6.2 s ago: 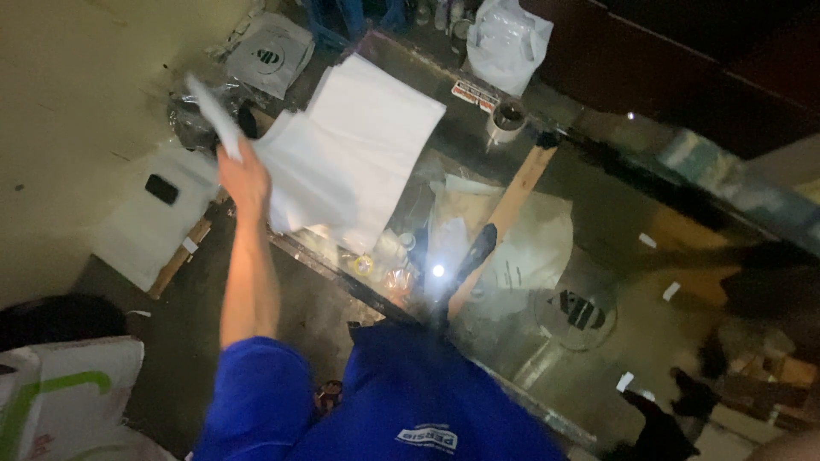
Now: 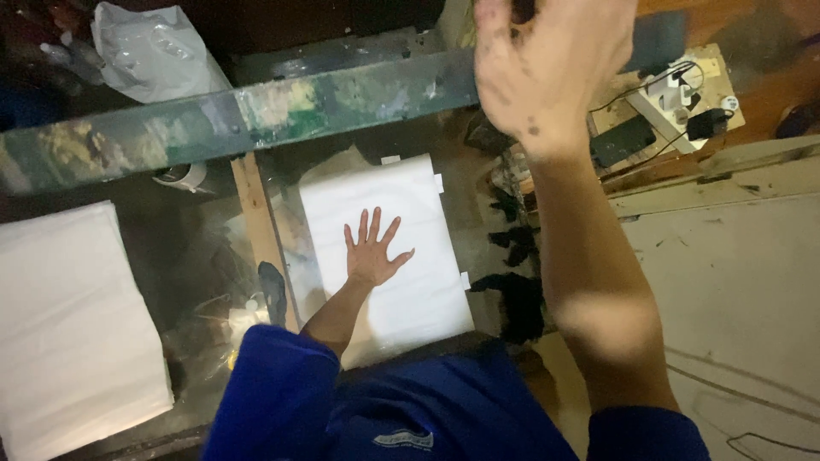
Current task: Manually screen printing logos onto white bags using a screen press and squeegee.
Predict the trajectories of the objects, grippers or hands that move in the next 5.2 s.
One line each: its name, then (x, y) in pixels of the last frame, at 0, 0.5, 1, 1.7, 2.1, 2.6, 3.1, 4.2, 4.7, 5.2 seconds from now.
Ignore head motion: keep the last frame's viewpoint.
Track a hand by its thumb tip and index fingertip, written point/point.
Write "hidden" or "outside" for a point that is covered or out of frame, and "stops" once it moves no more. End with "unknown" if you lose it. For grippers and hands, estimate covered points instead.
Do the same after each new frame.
screen printing frame: (346, 83) (359, 144) (368, 182) (385, 229) (394, 229) (380, 223) (374, 219) (350, 218) (357, 215) (364, 211)
ink-stained squeegee: (525, 10) (491, 96) (470, 146) (350, 101) (352, 102) (396, 291) (395, 278) (407, 233) (410, 215) (412, 196)
white plastic bag: (387, 259) (388, 257) (388, 257) (388, 257) (388, 257) (388, 257) (388, 257) (388, 257) (387, 251) (213, 298)
left hand: (411, 255)/(397, 221) (349, 316)/(316, 311) (315, 334)/(306, 322) (299, 366)/(312, 372) (314, 364)/(317, 367) (300, 347)/(308, 352) (304, 345)/(312, 341) (301, 332)/(253, 304) (355, 311)/(347, 312) (133, 353)/(111, 335)

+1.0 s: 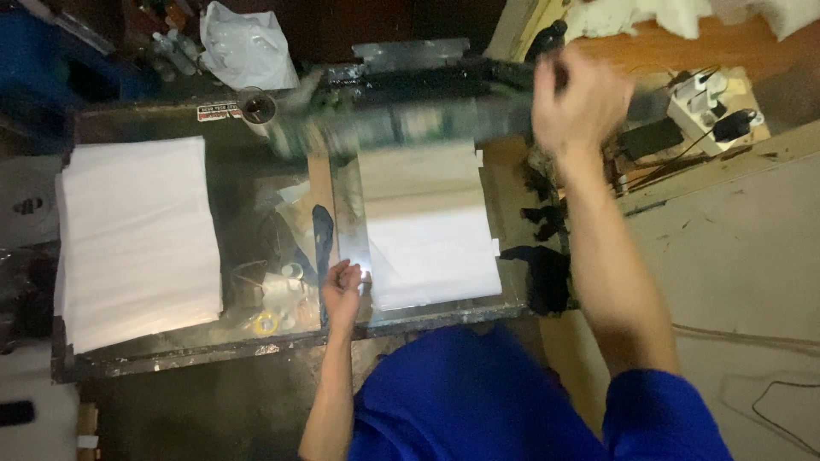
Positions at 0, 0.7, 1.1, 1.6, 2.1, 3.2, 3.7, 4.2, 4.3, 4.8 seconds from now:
screen printing frame: (436, 105) (425, 199) (431, 208) (423, 191) (418, 184) (421, 123) (428, 118) (435, 113) (438, 112) (421, 172)
ink-stained squeegee: (525, 77) (411, 83) (412, 85) (432, 245) (431, 238) (470, 129) (474, 114) (478, 100) (479, 96) (439, 248)
white plastic bag: (427, 228) (427, 228) (427, 228) (427, 228) (427, 228) (427, 228) (425, 217) (265, 238) (237, 239) (237, 239)
left hand: (356, 268)/(348, 262) (334, 304)/(342, 318) (344, 314)/(344, 322) (336, 292)/(339, 305) (341, 288)/(346, 291) (357, 236)/(317, 213) (392, 260)/(385, 261) (195, 266)/(180, 247) (273, 269)/(258, 248) (373, 293)/(346, 292)
right hand: (543, 60)/(550, 73) (413, 106)/(414, 62) (417, 103)/(413, 73) (432, 257)/(427, 228) (434, 239)/(429, 217) (482, 154)/(493, 113) unknown

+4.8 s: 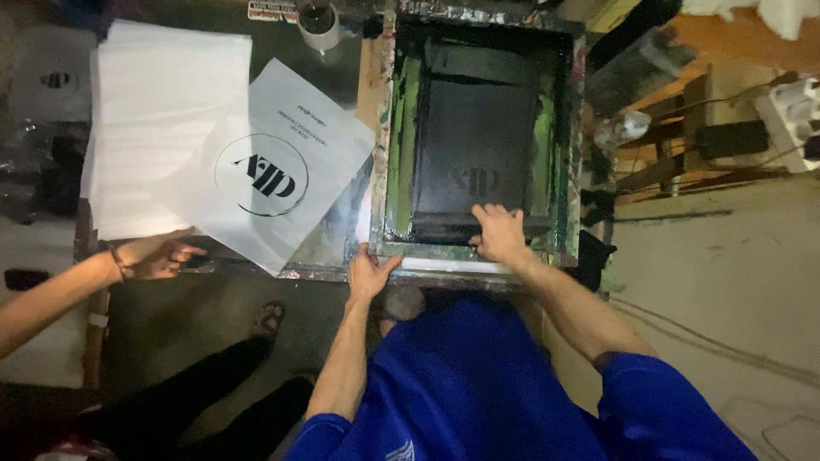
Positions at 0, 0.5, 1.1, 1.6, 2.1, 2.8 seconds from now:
screen printing frame: (478, 138) (477, 145) (493, 117) (518, 55) outside (473, 134)
ink-stained squeegee: (477, 223) (481, 53) (522, 173) (593, 76) outside (475, 221)
white plastic bag: (470, 199) (470, 199) (470, 199) (463, 170) (316, 180) (227, 298)
left hand: (402, 255)/(373, 248) (400, 258)/(371, 244) (393, 206)/(370, 186) (425, 230)/(418, 228) (234, 203)/(225, 184) (393, 252)/(366, 247)
right hand: (475, 237)/(476, 211) (478, 81)/(483, 47) (536, 200)/(542, 160) unknown

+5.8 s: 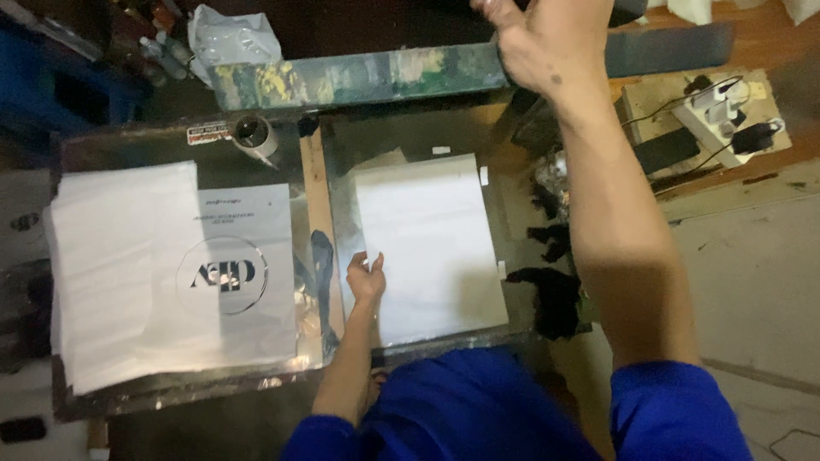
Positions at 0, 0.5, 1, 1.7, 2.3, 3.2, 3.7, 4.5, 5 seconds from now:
ink-stained squeegee: hidden hidden hidden (443, 275) (426, 183) hidden hidden (438, 282) (415, 131)
white plastic bag: (432, 250) (432, 250) (432, 250) hidden hidden (430, 244) (275, 262) (221, 451) hidden
left hand: (379, 258)/(369, 259) (377, 250)/(368, 252) (377, 255)/(354, 251) (382, 335)/(343, 328) (381, 348)/(358, 348) (408, 304)/(395, 299) (200, 318)/(182, 290) (329, 328)/(339, 332) (329, 337)/(343, 338)

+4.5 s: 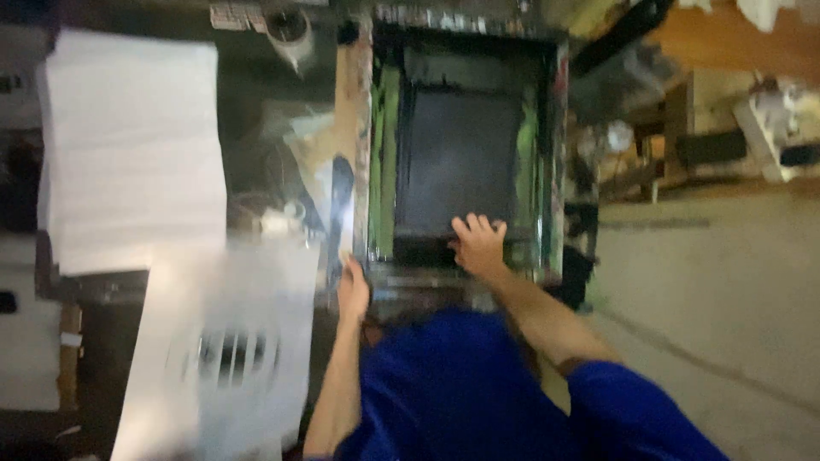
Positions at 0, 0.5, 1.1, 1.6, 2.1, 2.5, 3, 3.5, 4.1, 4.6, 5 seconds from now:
screen printing frame: (461, 154) (466, 165) (498, 164) outside (577, 35) (571, 64) (466, 183) (452, 164) (449, 163) (445, 148) (457, 163)
ink-stained squeegee: (461, 233) (475, 68) (551, 212) outside outside outside (500, 257) (467, 39) (461, 223) (458, 222) (464, 66)
white plastic bag: (454, 228) (454, 228) (454, 228) (454, 228) (458, 203) (286, 198) (254, 193) (254, 193) (254, 193) (254, 193) hidden
left hand: (347, 255)/(352, 263) (344, 265)/(353, 269) (326, 218)/(360, 231) (405, 261)/(397, 253) (380, 253)/(380, 249) (168, 225)/(164, 215) (395, 281)/(368, 246) (386, 282)/(371, 255) (384, 277)/(362, 253) (380, 270)/(350, 260) (358, 268)/(355, 269)
right hand: (452, 237)/(455, 217) (462, 84)/(472, 54) (557, 231)/(574, 207) outside unknown

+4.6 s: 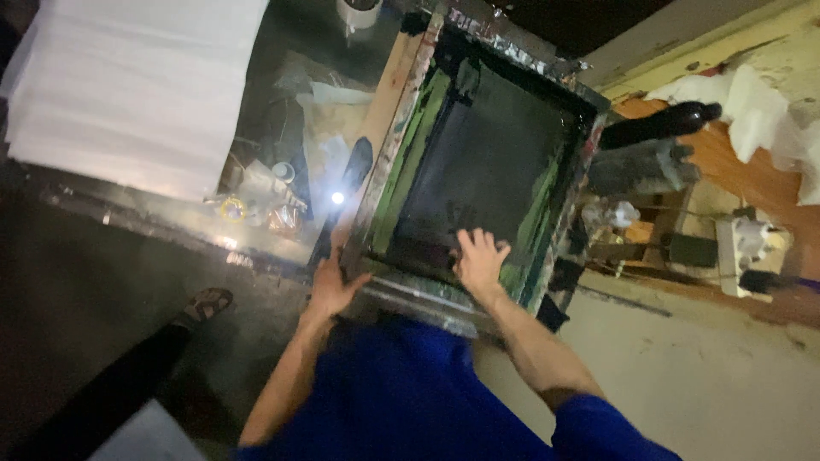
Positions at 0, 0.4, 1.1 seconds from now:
screen printing frame: (477, 177) (476, 192) (556, 188)
ink-stained squeegee: (461, 250) (517, 106) (602, 242)
left hand: (375, 274)/(344, 252) (348, 262)/(342, 260) (399, 226)/(396, 216)
right hand: (459, 253)/(462, 236) (502, 121)/(511, 101) (597, 271)/(620, 240)

